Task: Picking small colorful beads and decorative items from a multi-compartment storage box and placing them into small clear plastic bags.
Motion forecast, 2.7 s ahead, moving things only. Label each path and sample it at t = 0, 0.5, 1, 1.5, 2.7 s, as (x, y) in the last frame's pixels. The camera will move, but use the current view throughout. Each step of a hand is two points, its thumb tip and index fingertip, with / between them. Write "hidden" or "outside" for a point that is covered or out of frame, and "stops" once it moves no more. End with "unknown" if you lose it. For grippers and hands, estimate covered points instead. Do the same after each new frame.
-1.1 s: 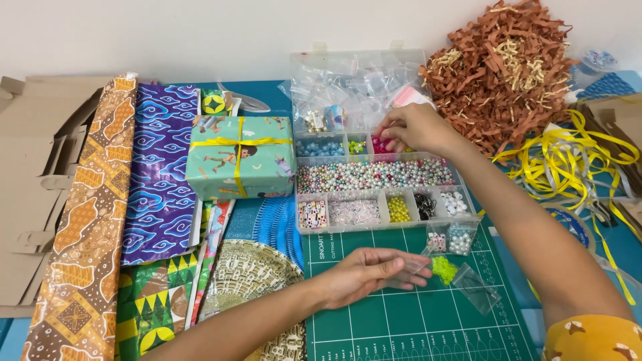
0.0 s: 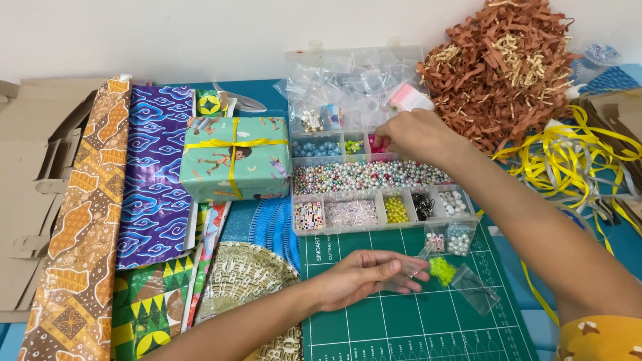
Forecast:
right hand: (390, 154)/(383, 147) (383, 133)/(396, 150) (397, 147)/(379, 147) (375, 149)/(374, 149) (380, 138)/(381, 134)

